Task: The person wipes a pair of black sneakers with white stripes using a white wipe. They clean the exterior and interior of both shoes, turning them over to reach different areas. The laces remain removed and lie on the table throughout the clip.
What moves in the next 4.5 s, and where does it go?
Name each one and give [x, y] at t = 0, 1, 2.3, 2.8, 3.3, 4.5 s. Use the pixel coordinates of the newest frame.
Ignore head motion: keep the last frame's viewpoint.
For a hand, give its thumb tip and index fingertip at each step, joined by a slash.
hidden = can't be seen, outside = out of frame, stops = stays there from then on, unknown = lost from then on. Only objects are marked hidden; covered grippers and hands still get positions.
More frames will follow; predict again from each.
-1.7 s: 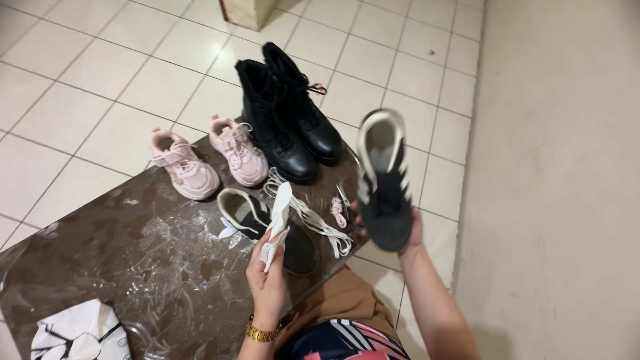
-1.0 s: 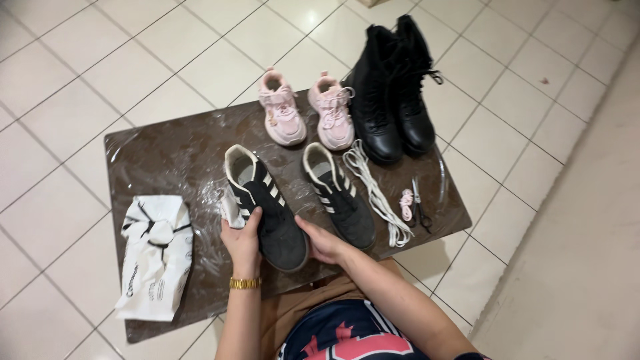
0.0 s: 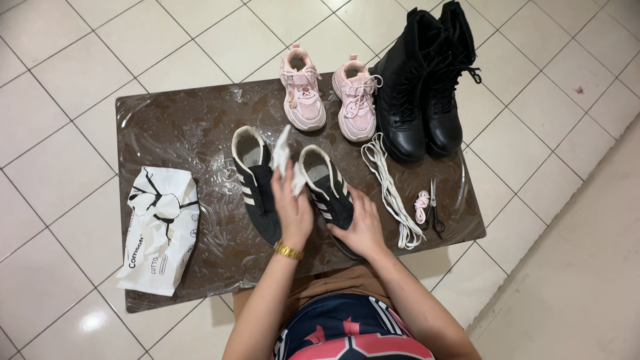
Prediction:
white wipe: [286, 160] [341, 131] [349, 192] [316, 158] [318, 179] [311, 162]
left hand: [301, 185]/[290, 162] [338, 149]/[333, 150] [354, 222]/[352, 218] [333, 192]/[324, 169] [342, 207]/[339, 194] [334, 187]/[335, 174]
right hand: [332, 225]/[351, 185] [323, 225]/[350, 188] [335, 217]/[379, 186] [334, 224]/[339, 195] [330, 226]/[354, 184] [328, 224]/[358, 183]

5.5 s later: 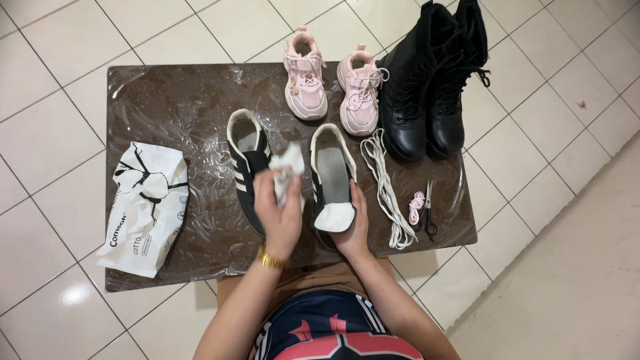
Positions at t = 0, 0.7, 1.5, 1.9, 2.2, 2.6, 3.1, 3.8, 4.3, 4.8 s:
white wipe: [288, 168] [308, 191] [327, 182] [357, 208] [365, 214] [352, 230] [342, 212] [314, 202] [314, 187] [333, 169]
left hand: [295, 180]/[288, 174] [309, 208]/[313, 191] [343, 219]/[343, 195] [362, 245]/[368, 220] [367, 223]/[366, 209] [338, 249]/[352, 236] [339, 237]/[348, 216] [297, 202]/[305, 207] [318, 203]/[320, 197] [332, 191]/[337, 166]
right hand: [321, 218]/[354, 180] [319, 201]/[360, 159] [338, 170]/[337, 161] [327, 167]/[331, 159] [328, 167]/[333, 160] [330, 165]/[334, 157] [333, 163]/[337, 155] [344, 184]/[371, 156] [341, 201]/[358, 181] [329, 208]/[361, 177]

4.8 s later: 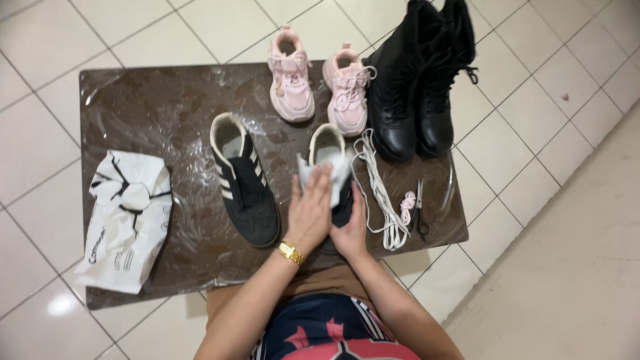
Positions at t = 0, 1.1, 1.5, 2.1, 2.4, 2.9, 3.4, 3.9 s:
black sneaker with white stripes: [336, 186] [335, 188] [333, 178] [335, 182] [335, 180] [327, 172] [325, 175] [326, 184]
white wipe: [326, 174] [324, 165] [316, 190] [312, 174] [308, 182] [333, 203] [322, 200] [319, 228]
left hand: [326, 197]/[330, 171] [336, 203]/[345, 179] [335, 231]/[335, 213] [330, 204]/[330, 188] [333, 215]/[335, 211] [358, 242]/[359, 221] [348, 232]/[354, 221] [336, 264]/[326, 228]
right hand: [323, 213]/[354, 181] [320, 217]/[359, 181] [331, 209]/[360, 182] [324, 216]/[358, 180] [330, 212]/[357, 180] [372, 216]/[382, 189] [347, 198]/[341, 185] [321, 185]/[327, 160]

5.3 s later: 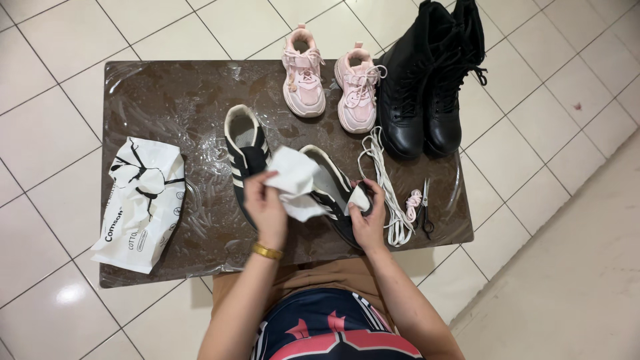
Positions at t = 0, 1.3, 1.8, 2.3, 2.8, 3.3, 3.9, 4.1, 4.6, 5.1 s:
black sneaker with white stripes: [336, 196] [343, 202] [338, 184] [341, 179] [344, 178] [324, 176] stops
white wipe: [296, 181] [314, 168] [311, 151] [320, 179] [339, 158] [332, 194] [343, 216] [360, 222] [348, 170] [332, 162]
left hand: [273, 184]/[279, 172] [310, 176]/[304, 174] [316, 185]/[315, 151] [313, 195]/[315, 163] [329, 182]/[339, 151] [330, 214]/[338, 190] [330, 226]/[339, 202] [347, 228]/[358, 206] [341, 195]/[313, 165] [337, 197]/[316, 163]
right hand: [351, 202]/[365, 179] [343, 227]/[368, 186] [338, 232]/[362, 191] [344, 223]/[367, 181] [342, 222]/[364, 186] [337, 225]/[353, 189] [350, 242]/[357, 206] [359, 232]/[361, 213] [343, 202]/[345, 185] [341, 185]/[333, 164]

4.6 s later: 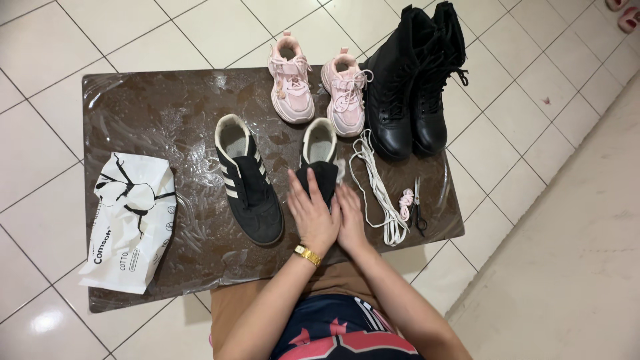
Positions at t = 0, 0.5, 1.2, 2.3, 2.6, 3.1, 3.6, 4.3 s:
black sneaker with white stripes: [318, 178] [314, 178] [320, 181] [342, 189] [353, 194] [360, 213] stops
white wipe: [340, 172] [324, 165] [336, 167] [361, 141] [402, 157] [400, 169] [398, 181] [412, 173]
left hand: [335, 197]/[306, 169] [331, 200]/[309, 167] [333, 208]/[319, 168] [333, 231]/[338, 207] [332, 221]/[345, 211] [333, 217]/[342, 190] [341, 215]/[351, 193] [330, 215]/[346, 183]
right hand: [336, 204]/[338, 186] [334, 187]/[325, 167] [338, 195]/[337, 174] [370, 147]/[360, 142] [405, 165]/[396, 152] [383, 201]/[367, 189] [403, 180]/[396, 167] [406, 192]/[404, 179]

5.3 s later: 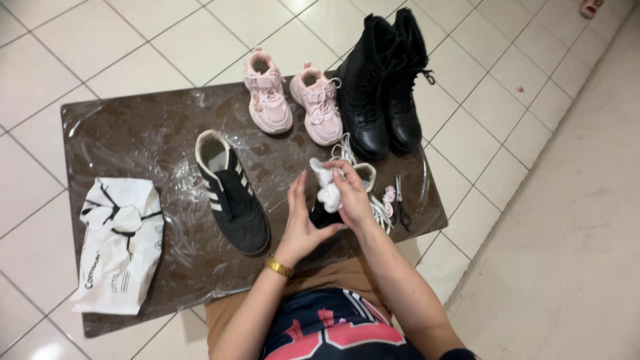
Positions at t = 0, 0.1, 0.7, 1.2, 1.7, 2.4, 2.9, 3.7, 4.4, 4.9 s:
black sneaker with white stripes: [330, 212] [330, 212] [328, 219] [324, 217] [327, 201] [324, 207] [329, 205] [322, 204] [317, 211] [326, 207]
white wipe: [326, 186] [318, 193] [309, 204] [305, 188] [341, 223] [308, 169] [318, 185] [308, 203] [291, 236] [291, 232]
left hand: [342, 229]/[303, 172] [336, 229]/[312, 175] [316, 207]/[313, 202] [305, 197]/[302, 166] [326, 240]/[351, 225] [304, 197]/[315, 166] [307, 209]/[317, 176] [299, 230]/[313, 201] [286, 262]/[293, 245] [284, 260]/[294, 239]
right hand: [333, 172]/[324, 167] [329, 172]/[315, 168] [314, 196]/[334, 200] [332, 212]/[323, 203] [347, 198]/[338, 191] [337, 205]/[327, 191] [341, 202]/[331, 188] [331, 193]/[323, 184] [340, 198]/[341, 184] [366, 164]/[360, 157]

